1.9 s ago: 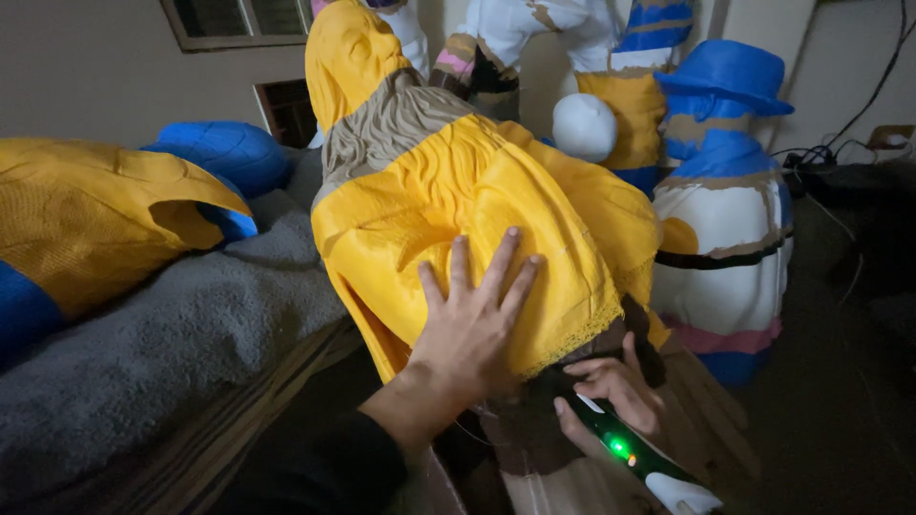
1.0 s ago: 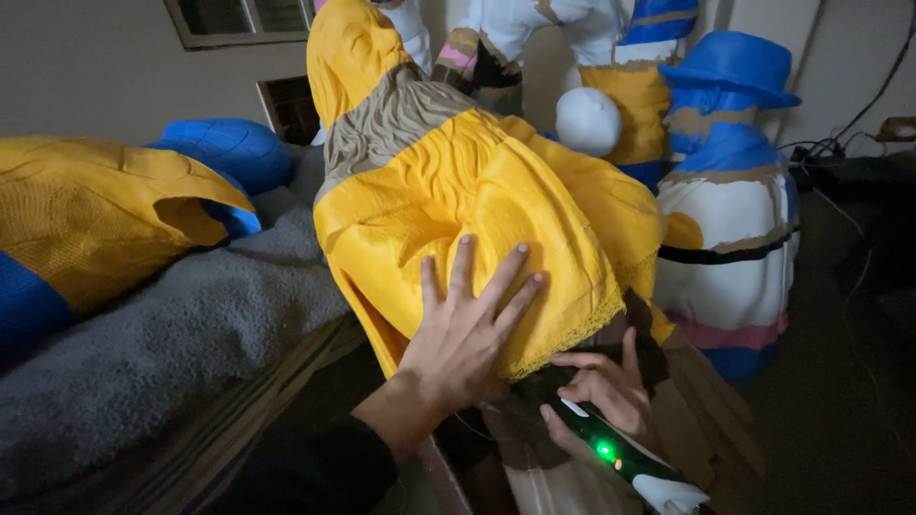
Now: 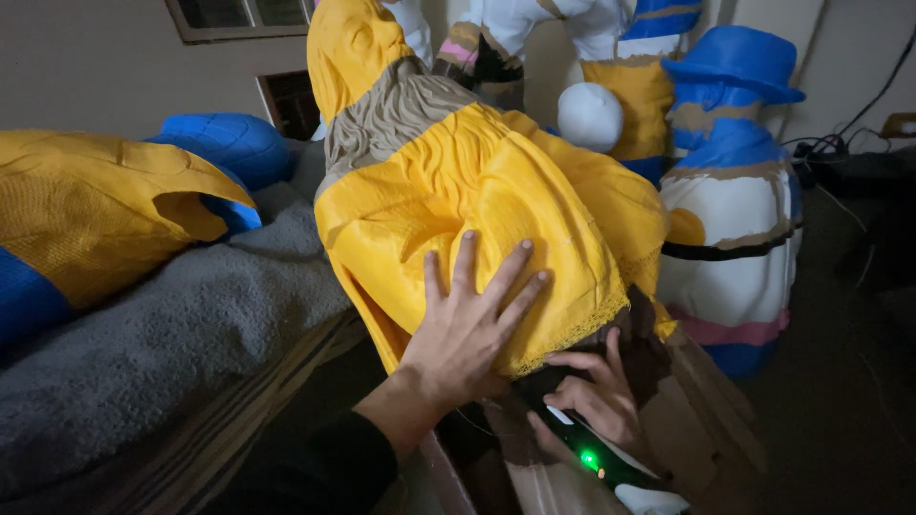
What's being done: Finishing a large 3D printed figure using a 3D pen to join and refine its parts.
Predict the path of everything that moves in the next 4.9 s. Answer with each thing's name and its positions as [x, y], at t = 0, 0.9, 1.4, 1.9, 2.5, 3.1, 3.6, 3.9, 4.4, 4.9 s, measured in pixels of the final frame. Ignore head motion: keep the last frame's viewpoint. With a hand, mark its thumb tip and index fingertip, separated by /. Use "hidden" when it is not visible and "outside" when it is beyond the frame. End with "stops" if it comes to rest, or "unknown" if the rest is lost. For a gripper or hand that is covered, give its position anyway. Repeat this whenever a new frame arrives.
black and white 3D pen: [604, 466] [615, 470] [633, 461] [646, 454] [656, 446] [652, 451] [630, 462] [618, 466] [608, 470] [617, 466]
left hand: [501, 386]/[544, 271] [511, 397]/[543, 277] [518, 390]/[542, 277] [521, 387]/[542, 280] [528, 385]/[541, 281] [528, 392]/[539, 281] [519, 399]/[541, 279] [511, 402]/[542, 278] stops
right hand: [537, 411]/[556, 405] [545, 406]/[564, 406] [559, 401]/[580, 394] [572, 391]/[596, 388] [585, 383]/[604, 379] [581, 384]/[600, 383] [558, 397]/[582, 392] [545, 405]/[569, 401] [535, 407]/[556, 406] [545, 403]/[570, 395]

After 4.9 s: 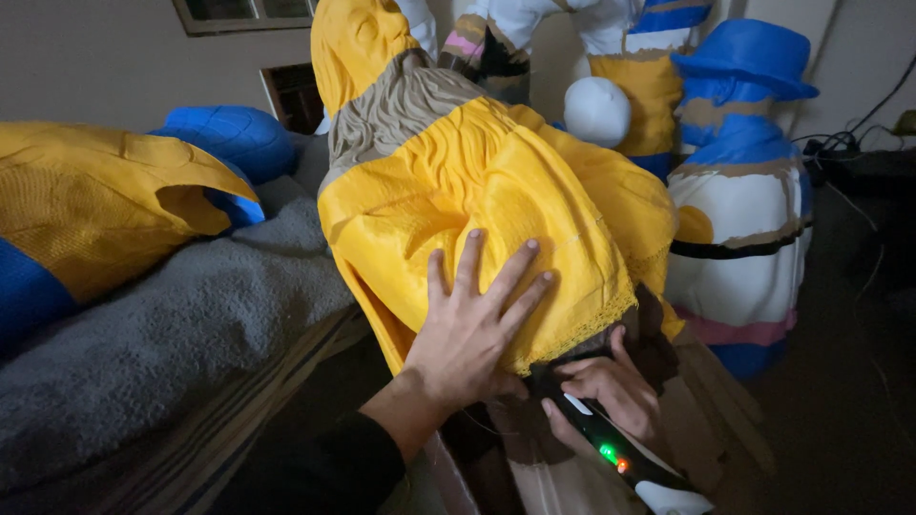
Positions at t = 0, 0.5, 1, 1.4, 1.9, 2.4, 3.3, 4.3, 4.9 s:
black and white 3D pen: [623, 461] [614, 464] [634, 455] [627, 458] [615, 464] [640, 453] [674, 425] [630, 454] [624, 459]
left hand: [514, 397]/[551, 273] [512, 398]/[548, 273] [515, 397]/[550, 273] [515, 396]/[553, 272] [513, 395]/[551, 273] [535, 384]/[551, 273] [532, 377]/[546, 275] [532, 390]/[543, 274] [529, 395]/[545, 276]
right hand: [551, 398]/[577, 390] [543, 402]/[566, 399] [563, 394]/[584, 387] [556, 397]/[580, 392] [545, 404]/[566, 401] [571, 389]/[593, 384] [604, 358]/[635, 356] [564, 389]/[582, 385] [557, 396]/[579, 389]

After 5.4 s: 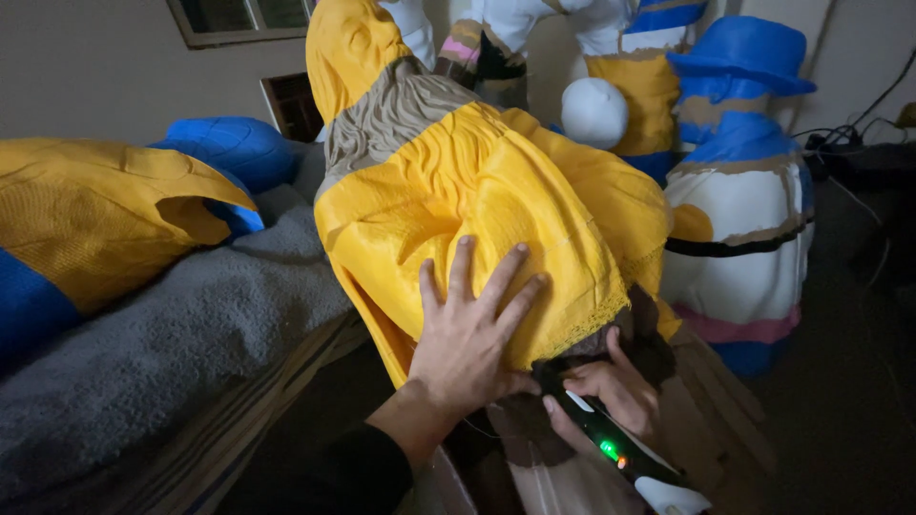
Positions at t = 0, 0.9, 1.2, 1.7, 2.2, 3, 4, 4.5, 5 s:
large yellow bearded figure: [482, 239] [498, 248] [499, 243] [489, 253] [474, 258] [481, 241] [485, 231] [487, 238] [487, 241]
black and white 3D pen: [623, 458] [690, 404] [706, 383] [717, 392] [702, 385] [702, 381] [721, 379] stops
left hand: [529, 397]/[545, 273] [587, 333]/[609, 215] [573, 266]/[609, 234] [572, 345]/[598, 227] [443, 241]/[415, 218] [359, 269]/[353, 257] [471, 448]/[464, 424] [490, 388]/[499, 389] [477, 394]/[488, 392]
right hand: [557, 396]/[577, 389] [618, 346]/[643, 351] [632, 327]/[658, 331] [662, 325]/[671, 321] [642, 347]/[677, 322] [648, 351]/[680, 316] [666, 354]/[695, 318] stops

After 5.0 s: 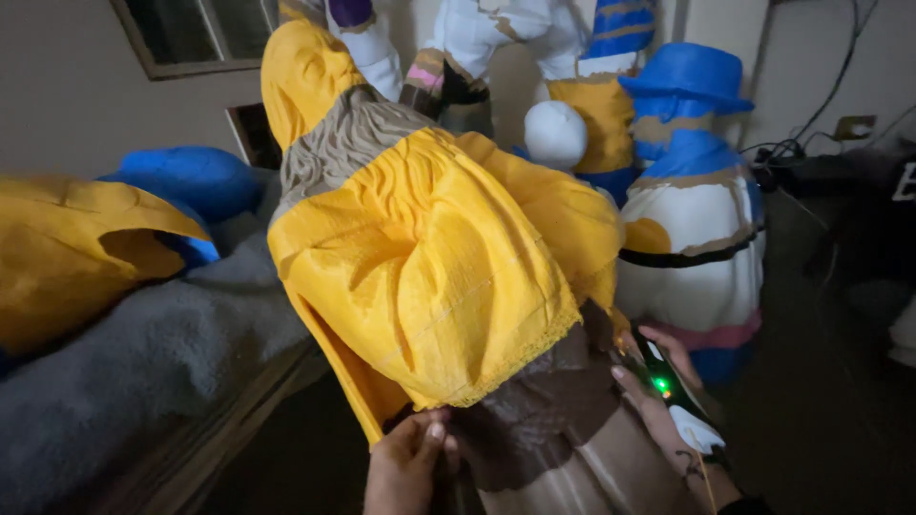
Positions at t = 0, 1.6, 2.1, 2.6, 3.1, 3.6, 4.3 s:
large yellow bearded figure: [444, 266] [428, 272] [428, 266] [484, 267] [514, 272] [519, 267] [535, 264]
black and white 3D pen: [668, 391] [666, 412] [692, 418] [731, 427] [762, 344] [753, 354] [758, 351]
left hand: [438, 420]/[449, 417] [331, 266]/[330, 265] [352, 271]/[350, 263] [378, 228]/[377, 216] [378, 225]/[376, 218] [392, 215]/[390, 204] [467, 255]/[432, 217]
right hand: [617, 370]/[642, 330] [639, 401]/[659, 365] unknown

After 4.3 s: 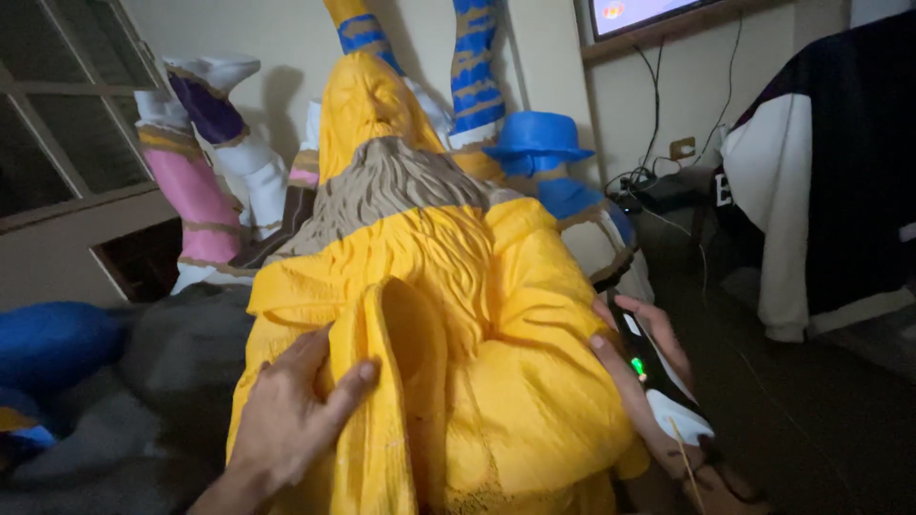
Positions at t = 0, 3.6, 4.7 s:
large yellow bearded figure: [437, 351] [475, 357] [467, 337]
black and white 3D pen: [647, 375] [689, 367] outside
left hand: [365, 363]/[327, 331] [412, 411]/[382, 341] [398, 357]/[365, 311]
right hand: [596, 339]/[618, 300] [634, 349]/[664, 302] [481, 509]/[495, 489]

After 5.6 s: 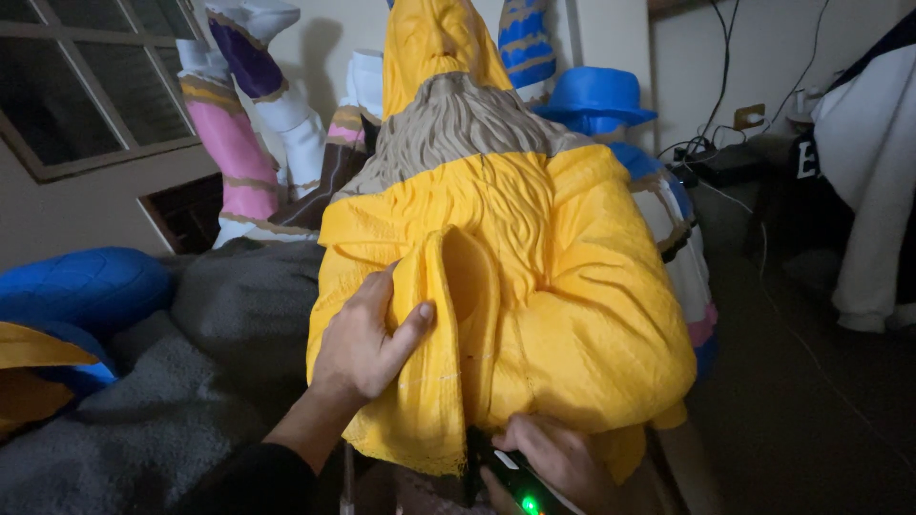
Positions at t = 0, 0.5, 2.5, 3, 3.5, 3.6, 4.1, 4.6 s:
large yellow bearded figure: [494, 298] [498, 295] [506, 281] [506, 273] stops
black and white 3D pen: [524, 495] [519, 501] hidden hidden [581, 484] [578, 482] [574, 476] [570, 481]
left hand: [426, 308]/[396, 262] [428, 305]/[397, 261] [440, 295]/[408, 253] [442, 289]/[408, 250] stops

